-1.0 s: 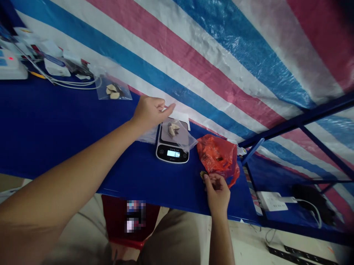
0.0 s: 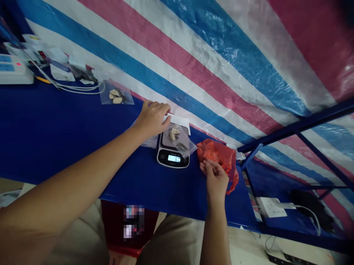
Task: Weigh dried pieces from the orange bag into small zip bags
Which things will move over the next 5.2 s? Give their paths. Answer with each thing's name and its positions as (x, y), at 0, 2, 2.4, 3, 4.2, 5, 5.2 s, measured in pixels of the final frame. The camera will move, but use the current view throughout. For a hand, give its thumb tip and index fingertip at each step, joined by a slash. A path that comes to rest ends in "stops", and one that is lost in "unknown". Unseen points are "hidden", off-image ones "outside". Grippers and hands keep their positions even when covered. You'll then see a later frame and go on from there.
orange plastic bag: (220, 158) (208, 154) (205, 153) (204, 155) (204, 155) (207, 156) (208, 155)
pale dried piece: hidden hidden hidden (214, 170) (186, 138) hidden hidden
left hand: (169, 115)/(169, 114) (169, 120)/(170, 121) (168, 120)/(169, 121) (169, 120)/(169, 121) (173, 127)/(173, 127) (167, 113)/(167, 112) (168, 114)/(167, 113)
right hand: (203, 158)/(204, 158) (211, 161)/(213, 158) (216, 157)/(215, 156) (211, 169)/(213, 165) (184, 137)/(186, 135) (217, 167)/(219, 180) (217, 165)/(215, 162)

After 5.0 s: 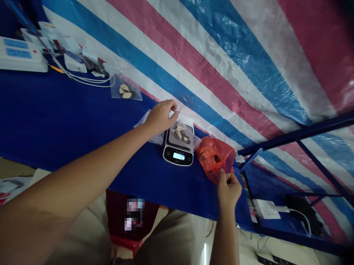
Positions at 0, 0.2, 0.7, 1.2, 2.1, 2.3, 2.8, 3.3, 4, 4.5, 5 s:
small clear zip bag: (183, 136) (183, 136) (183, 136) (183, 136) (183, 136) (183, 136) (183, 136) (183, 136) (183, 136) (184, 136) (204, 117)
pale dried sliver: hidden hidden hidden hidden (229, 164) (221, 161) (206, 152) hidden hidden hidden hidden
left hand: (176, 112)/(176, 112) (177, 114)/(176, 113) (176, 115)/(177, 114) (175, 116)/(177, 116) (175, 117)/(178, 116) (175, 118)/(177, 116) (174, 117)/(176, 116) (184, 114)/(179, 97) (183, 117)/(171, 125) (181, 115)/(171, 123) (168, 109)/(164, 115)
right hand: (220, 168)/(221, 181) (219, 167)/(217, 164) (224, 157)/(223, 154) (217, 154)/(218, 152) (228, 163)/(227, 161) (222, 164)/(224, 160) (205, 149)/(206, 149) (228, 168)/(227, 166) (212, 160)/(211, 159) (198, 137)/(202, 138) (213, 97)/(211, 89)

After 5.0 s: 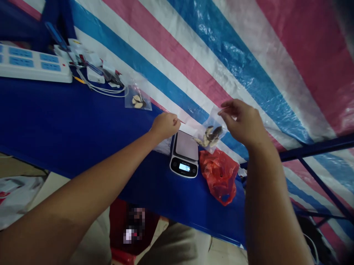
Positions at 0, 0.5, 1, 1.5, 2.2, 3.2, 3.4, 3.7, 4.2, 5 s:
small clear zip bag: (211, 131) (155, 88) stops
small clear zip bag: hidden hidden (156, 135) (176, 141) (220, 241) (211, 235) (211, 235) (210, 232) (208, 234) (208, 237)
left hand: (176, 120)/(172, 126) (175, 127)/(172, 130) (157, 105)/(156, 111) (185, 104)/(186, 112) (251, 244)/outside (230, 245)/(235, 232) (230, 244)/(237, 231) (231, 244)/(234, 235) (228, 246)/(234, 237) (224, 243)/(238, 234)
right hand: (222, 114)/(220, 107) (166, 68)/(165, 57) (157, 141)/(159, 135) (188, 144)/(183, 145) (236, 220)/(232, 222) (233, 209)/(226, 210) (232, 209)/(226, 214) (229, 211)/(221, 216) (226, 212)/(220, 216) (229, 166)/(230, 166)

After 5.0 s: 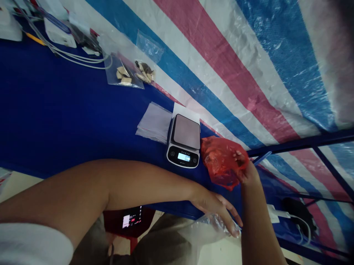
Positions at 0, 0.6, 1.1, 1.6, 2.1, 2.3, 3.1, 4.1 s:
small clear zip bag: (209, 231) (209, 230) (209, 228) (210, 223) (214, 220) (215, 222) stops
handful of dried pieces: hidden hidden hidden hidden (236, 195) (242, 194) (207, 229) (205, 231)
left hand: (228, 241)/(241, 229) (230, 239)/(238, 227) (230, 238)/(237, 225) (240, 231)/(237, 215) (245, 230)/(245, 210) (246, 234)/(247, 211) (234, 241)/(240, 211) (233, 238)/(237, 210)
right hand: (235, 156)/(236, 156) (211, 151)/(212, 144) unknown

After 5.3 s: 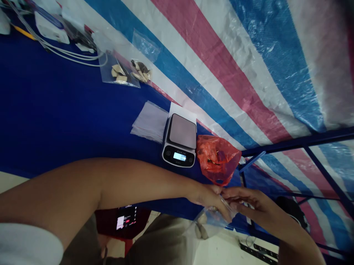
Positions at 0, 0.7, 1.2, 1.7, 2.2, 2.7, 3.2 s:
small clear zip bag: (209, 222) (216, 211) (233, 196) (188, 132) stops
handful of dried pieces: (201, 227) (205, 221) (216, 203) (184, 127) stops
pinch of pale dried pieces: (226, 200) (212, 206) (220, 188) (187, 128) stops
left hand: (231, 232)/(234, 212) (237, 182)/(242, 209) (232, 192)/(226, 202) (225, 208)/(225, 208) (226, 219)/(222, 212) (222, 214)/(219, 213) (228, 216)/(220, 209)
right hand: (230, 204)/(221, 198) (240, 202)/(230, 182) (272, 187)/(264, 181) (222, 155)/(217, 154) (223, 159)/(222, 156) (212, 158)/(210, 155) (213, 160)/(213, 152)

